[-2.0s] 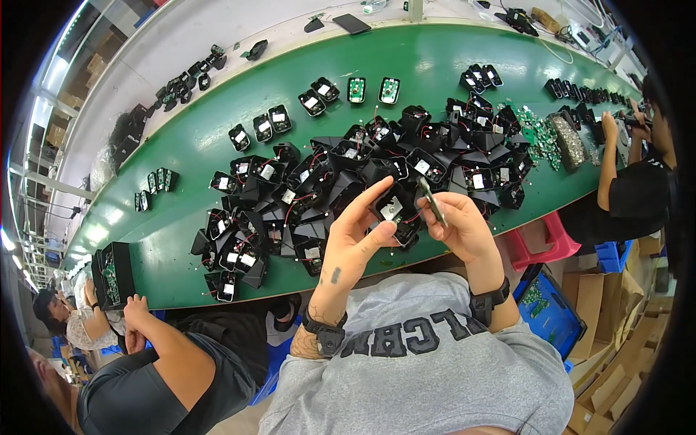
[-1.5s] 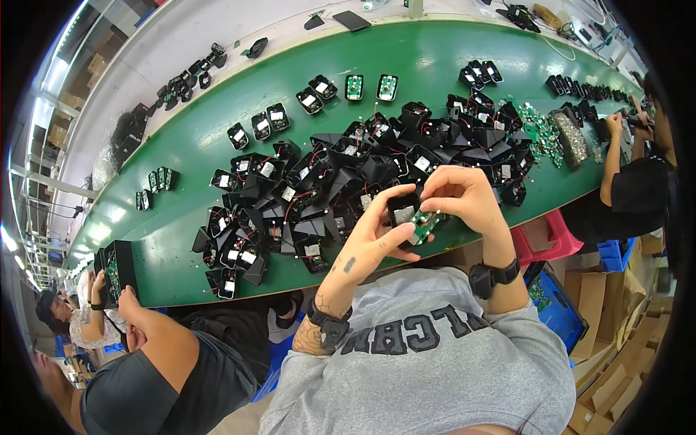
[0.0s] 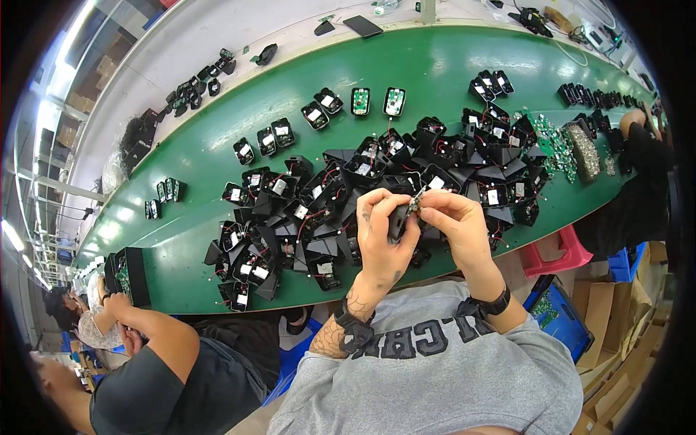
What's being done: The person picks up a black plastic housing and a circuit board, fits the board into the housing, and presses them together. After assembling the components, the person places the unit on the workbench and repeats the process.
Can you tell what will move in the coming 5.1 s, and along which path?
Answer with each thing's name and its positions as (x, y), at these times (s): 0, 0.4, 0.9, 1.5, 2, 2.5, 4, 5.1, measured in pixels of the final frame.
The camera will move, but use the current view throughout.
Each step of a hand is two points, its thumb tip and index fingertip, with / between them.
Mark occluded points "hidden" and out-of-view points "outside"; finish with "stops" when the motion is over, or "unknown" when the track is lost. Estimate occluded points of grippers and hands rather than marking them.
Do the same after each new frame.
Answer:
black plastic housing: (398, 221) (400, 221) (406, 224) (410, 230) (411, 235) (417, 238) (390, 314) (444, 268)
green circuit board: (415, 202) (418, 203) (424, 206) (430, 211) (434, 215) (444, 219) (409, 304) (460, 275)
left hand: (412, 217)/(404, 198) (414, 216)/(408, 198) (418, 219)/(412, 201) (418, 223)/(418, 208) (423, 231)/(426, 214) (429, 236)/(436, 219) (410, 315)/(401, 300) (446, 270)/(453, 242)
right hand: (423, 215)/(420, 205) (426, 217)/(424, 207) (427, 221)/(428, 213) (436, 221)/(433, 222) (436, 227)/(432, 225) (442, 230)/(440, 228) (407, 320)/(410, 306) (455, 302)/(473, 276)

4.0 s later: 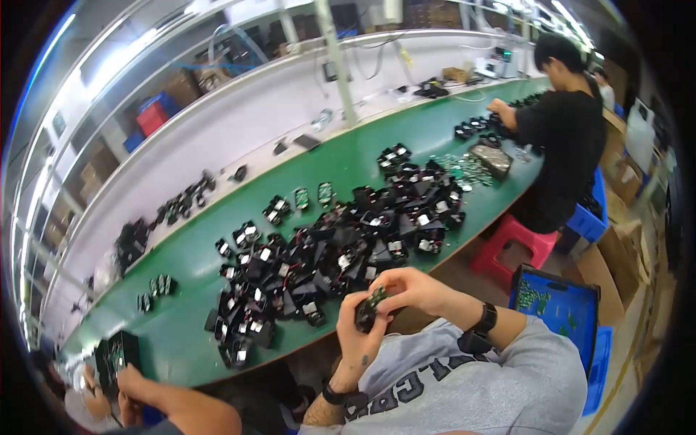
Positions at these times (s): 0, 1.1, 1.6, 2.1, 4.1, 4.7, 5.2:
black plastic housing: (367, 314) (395, 264) (417, 241) (379, 266) (392, 250) (354, 190) (327, 179)
green circuit board: (376, 298) (405, 260) (419, 240) (379, 264) (392, 249) (354, 189) (328, 176)
left hand: (383, 311)/(369, 298) (396, 267)/(391, 246) (423, 257)/(404, 222) (387, 279)/(361, 243) (398, 265)/(376, 230) (355, 196)/(348, 185) (328, 180)/(325, 176)
right hand: (379, 308)/(378, 299) (411, 281)/(407, 249) (427, 259)/(424, 241) (380, 267)/(368, 240) (391, 256)/(380, 238) (456, 194)/(450, 187) (469, 193)/(472, 188)

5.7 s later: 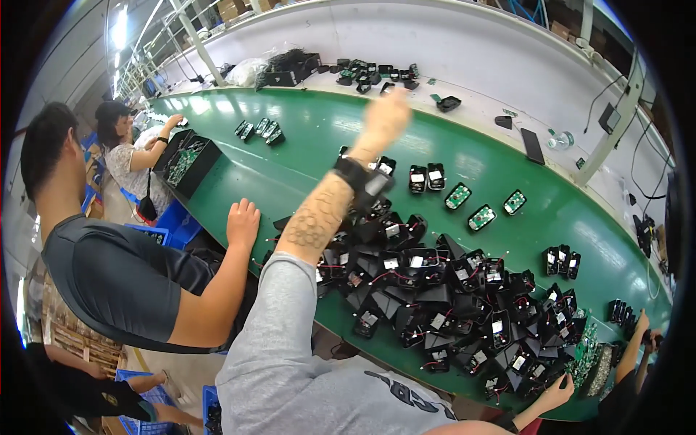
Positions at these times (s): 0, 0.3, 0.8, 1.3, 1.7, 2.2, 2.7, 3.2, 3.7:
black plastic housing: (344, 153) (344, 153) (370, 159) (431, 311) (440, 316) (439, 314) (445, 312) (447, 316) (449, 320)
green circuit board: hidden hidden (576, 384) (450, 344) (445, 348) (439, 349) (453, 325) stops
left hand: (404, 109)/(406, 100) (349, 151)/(339, 145) (374, 163)/(378, 147) (438, 326)/(443, 279) (444, 335)/(455, 291) (444, 333)/(454, 292) (449, 336)/(453, 286) (450, 329)/(457, 293) (452, 329)/(458, 297)
right hand: (565, 375)/(571, 375) (571, 377)/(572, 381) (572, 397)/(586, 387) (465, 345)/(470, 322) (461, 347)/(466, 324) (456, 346)/(458, 326) (457, 339)/(473, 329) (453, 345)/(468, 337) (459, 337)/(465, 329)

